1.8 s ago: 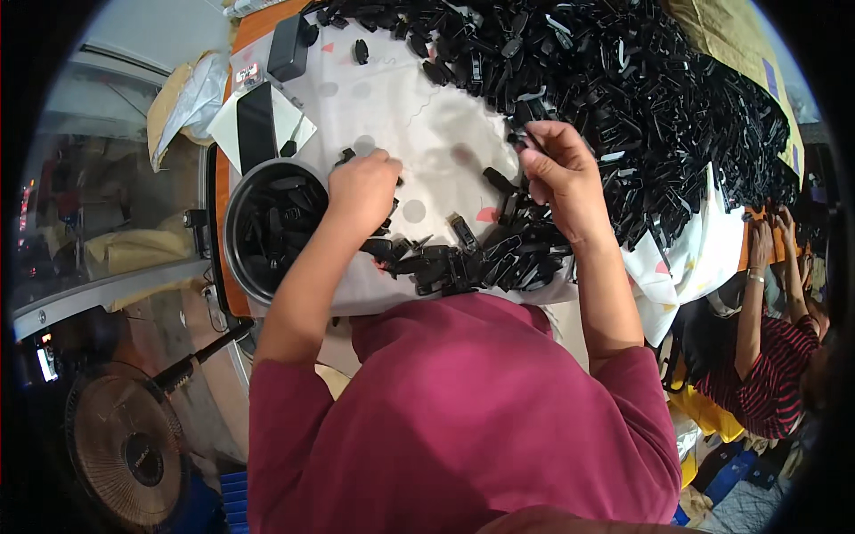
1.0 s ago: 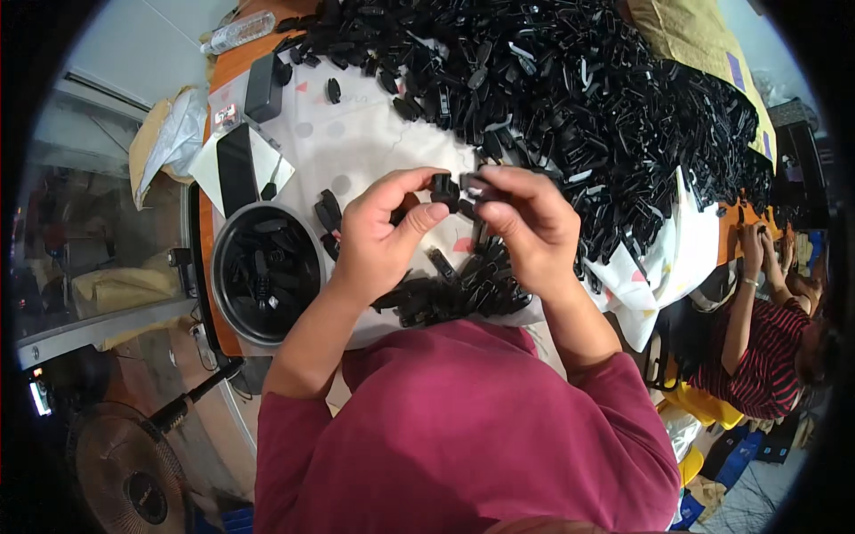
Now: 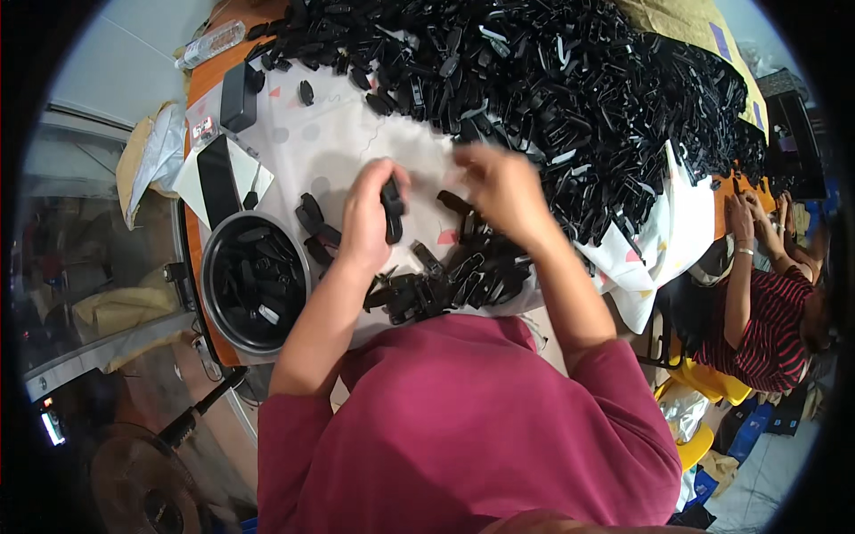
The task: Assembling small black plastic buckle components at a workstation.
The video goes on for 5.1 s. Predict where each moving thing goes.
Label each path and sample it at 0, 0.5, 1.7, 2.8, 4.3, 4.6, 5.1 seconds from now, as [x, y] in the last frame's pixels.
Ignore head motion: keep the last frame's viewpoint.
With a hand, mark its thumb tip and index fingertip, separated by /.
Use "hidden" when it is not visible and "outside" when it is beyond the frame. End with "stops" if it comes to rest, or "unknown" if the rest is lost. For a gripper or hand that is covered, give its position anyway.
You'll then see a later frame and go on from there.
assembled black plastic buckle: [393, 227] hidden hidden [389, 256] hidden hidden hidden
black plastic buckle body: hidden [453, 188] [435, 177] [410, 198] hidden hidden hidden
black plastic buckle loop: hidden hidden [455, 180] [430, 203] hidden hidden hidden
black plastic buckle body: hidden hidden hidden hidden [415, 178] [423, 193] [387, 201]
black plastic buckle loop: hidden hidden hidden hidden [443, 176] [446, 195] [414, 206]
left hand: [390, 166]/[403, 171] [444, 200]/[438, 193] [443, 198]/[441, 169] [384, 194]/[404, 180] [413, 197]/[402, 162] [419, 210]/[418, 176] [360, 196]/[382, 187]
right hand: [457, 177]/[459, 158] [511, 137]/[510, 132] [473, 200]/[455, 166] [428, 209]/[429, 193] [457, 170]/[448, 166] [447, 183]/[445, 186] [399, 206]/[408, 193]

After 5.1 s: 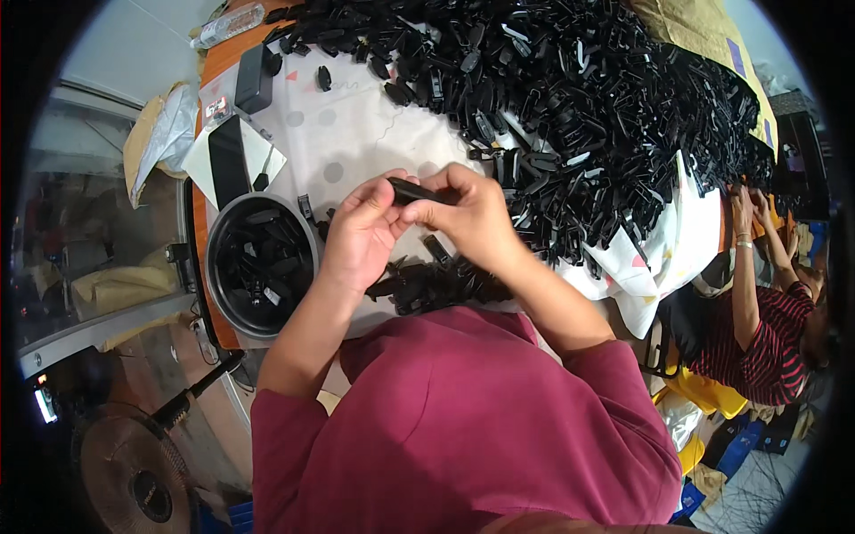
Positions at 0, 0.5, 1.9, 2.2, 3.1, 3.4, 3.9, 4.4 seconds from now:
black plastic buckle body: hidden hidden hidden hidden hidden [458, 127] [466, 136] [478, 146]
black plastic buckle loop: hidden hidden hidden hidden hidden hidden [495, 140] [499, 161]
left hand: [379, 183]/[400, 175] [310, 184]/[302, 185] [448, 191]/[437, 150] [455, 174]/[464, 151] [472, 141]/[469, 138] [463, 132]/[449, 115] [469, 151]/[465, 128] [486, 160]/[486, 130]
right hand: [417, 196]/[425, 183] [482, 142]/[491, 138] [489, 187]/[482, 153] [474, 198]/[477, 169] [539, 89]/[538, 70] [519, 105]/[544, 97] [501, 153]/[494, 125] [497, 170]/[510, 139]

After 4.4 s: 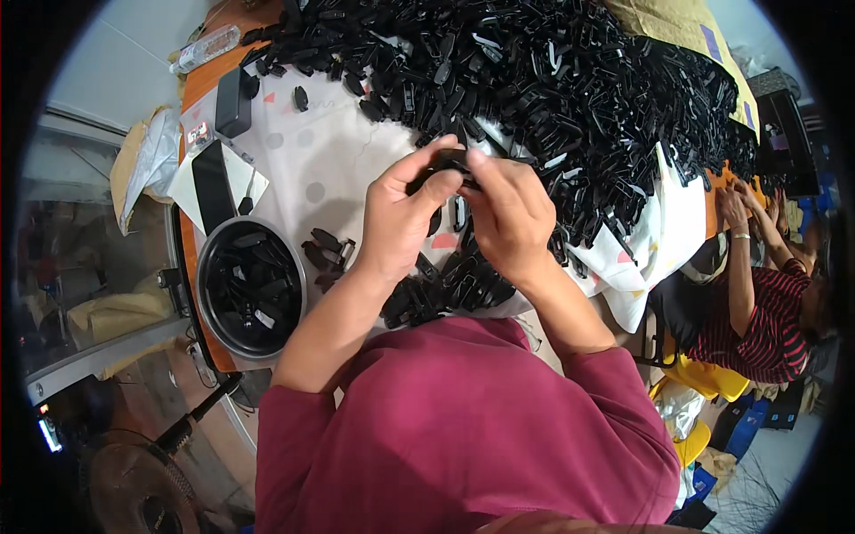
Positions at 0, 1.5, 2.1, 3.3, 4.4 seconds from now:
black plastic buckle body: hidden [432, 163] [432, 193] hidden hidden
black plastic buckle loop: hidden [468, 160] [456, 195] hidden hidden
left hand: [454, 173]/[454, 143] [428, 179]/[436, 140] [437, 214]/[437, 182] [421, 148]/[408, 141] [449, 148]/[446, 126]
right hand: [467, 182]/[474, 152] [471, 171]/[469, 140] [473, 207]/[460, 178] [463, 151]/[455, 140] [499, 159]/[499, 128]

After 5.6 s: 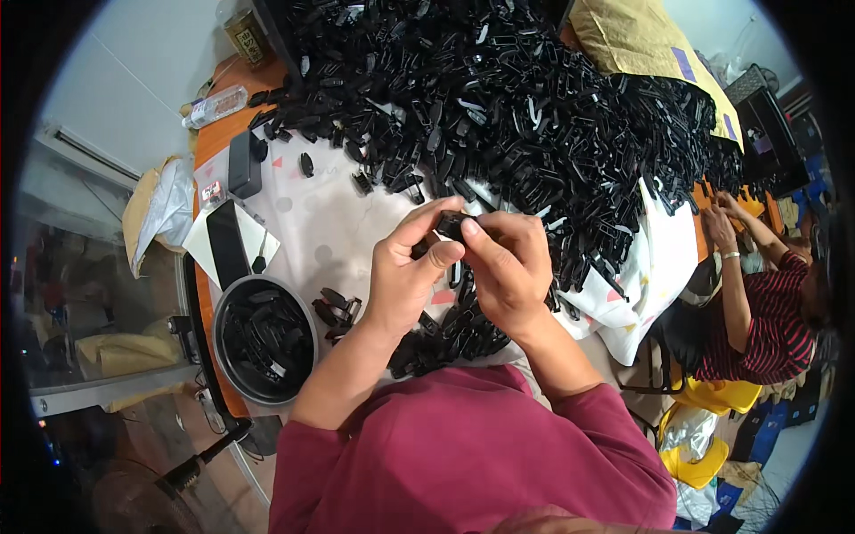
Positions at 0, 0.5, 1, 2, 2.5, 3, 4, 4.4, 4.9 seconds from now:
black plastic buckle body: [450, 224] [365, 235] hidden hidden hidden hidden hidden hidden hidden
black plastic buckle body: hidden hidden hidden [391, 226] [411, 240] [441, 241] [429, 249] [395, 292] hidden
black plastic buckle loop: hidden hidden [493, 172] [450, 210] [449, 220] [462, 239] [452, 252] [413, 296] hidden
left hand: [458, 238]/[454, 208] [361, 208]/[363, 214] [401, 201]/[394, 193] [404, 228]/[389, 208] [443, 247]/[435, 238] [437, 257]/[432, 226] [429, 264]/[426, 240] [385, 294]/[393, 278] [317, 273]/[293, 249]
right hand: [467, 247]/[472, 218] [427, 207]/[434, 199] [492, 178]/[488, 160] [446, 220]/[452, 209] [449, 231]/[451, 203] [468, 252]/[464, 223] [461, 263]/[456, 234] [414, 304]/[410, 287] [399, 216]/[392, 205]

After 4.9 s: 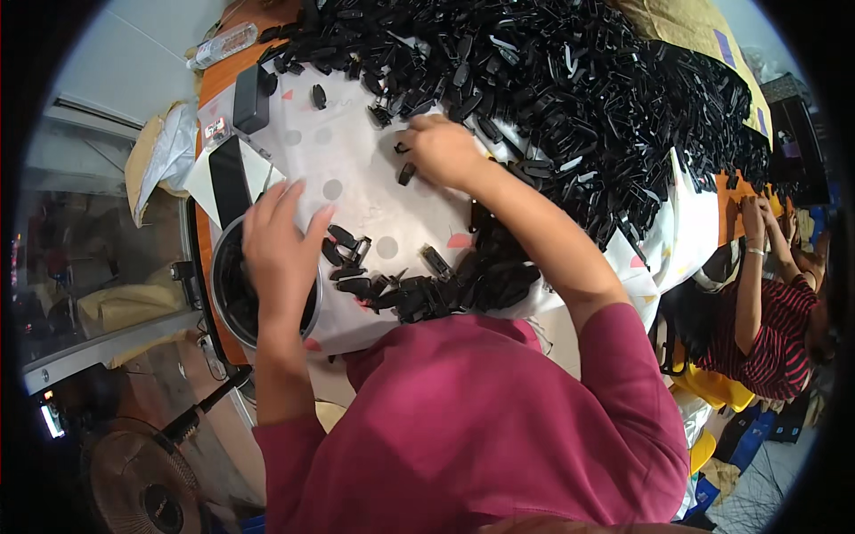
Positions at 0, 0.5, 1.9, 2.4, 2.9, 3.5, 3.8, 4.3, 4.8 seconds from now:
black plastic buckle loop: [405, 144] hidden [444, 173] [427, 175] hidden hidden hidden hidden hidden
black plastic buckle body: hidden hidden [373, 117] [373, 117] [378, 116] [421, 153] [431, 169] [424, 165] [385, 174]
black plastic buckle loop: [406, 174] [406, 174] hidden hidden [418, 167] [451, 151] [455, 168] [446, 165] hidden
left hand: [324, 210]/[298, 184] [456, 127]/[439, 122] [421, 191]/[415, 152] [390, 158]/[405, 156] [388, 120]/[366, 115] [431, 168]/[428, 129] [444, 192]/[436, 146] [441, 173]/[441, 147] [383, 135]/[387, 139]
right hand: [417, 153]/[410, 142] [461, 172]/[453, 162] [461, 190]/[447, 160] [423, 182]/[424, 181] [426, 179]/[428, 160] [475, 139]/[459, 136] [475, 149]/[472, 158] [448, 169]/[460, 155] [425, 229]/[439, 200]

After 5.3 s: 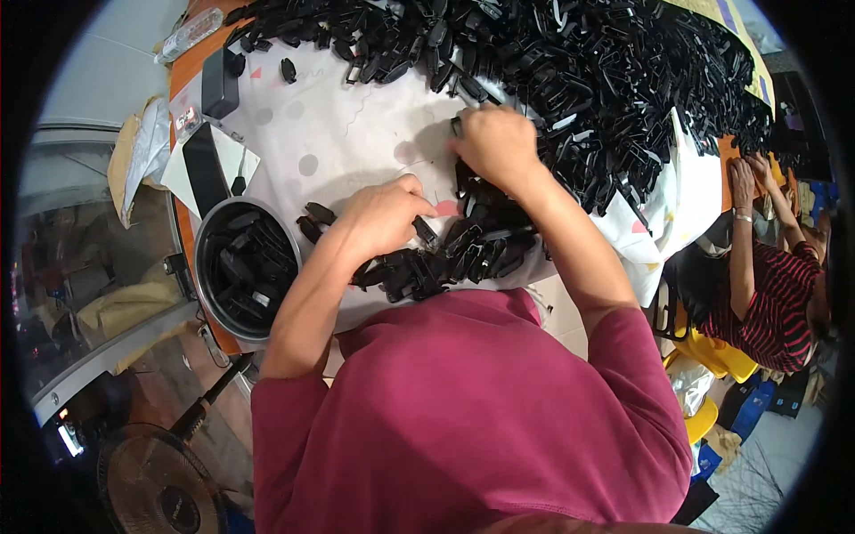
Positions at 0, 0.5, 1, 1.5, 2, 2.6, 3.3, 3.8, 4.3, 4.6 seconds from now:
black plastic buckle body: [423, 231] [378, 171] [385, 197] [361, 215] hidden hidden hidden hidden hidden hidden
black plastic buckle loop: [457, 128] [429, 158] [435, 180] [414, 207] hidden hidden hidden hidden hidden hidden
black plastic buckle body: hidden hidden hidden hidden hidden [449, 105] [427, 151] [444, 149] [395, 164] [368, 174]
black plastic buckle loop: hidden hidden [449, 127] [449, 127] [464, 113] [501, 112] [454, 152] [466, 156] hidden hidden
left hand: [416, 230]/[432, 214] [404, 172]/[402, 139] [422, 194]/[417, 161] [366, 202]/[383, 172] [308, 185]/[274, 146] [431, 108]/[438, 102] [424, 165]/[421, 126] [425, 136]/[441, 131] [391, 83]/[385, 78] [388, 122]/[391, 109]
right hand: [460, 139]/[477, 129] [438, 170]/[422, 140] [471, 193]/[431, 162] [403, 227]/[407, 219] [468, 126]/[460, 97] [515, 117]/[507, 105] [483, 164]/[456, 139] [455, 163]/[452, 153] [463, 178]/[477, 169] [460, 149]/[466, 141]

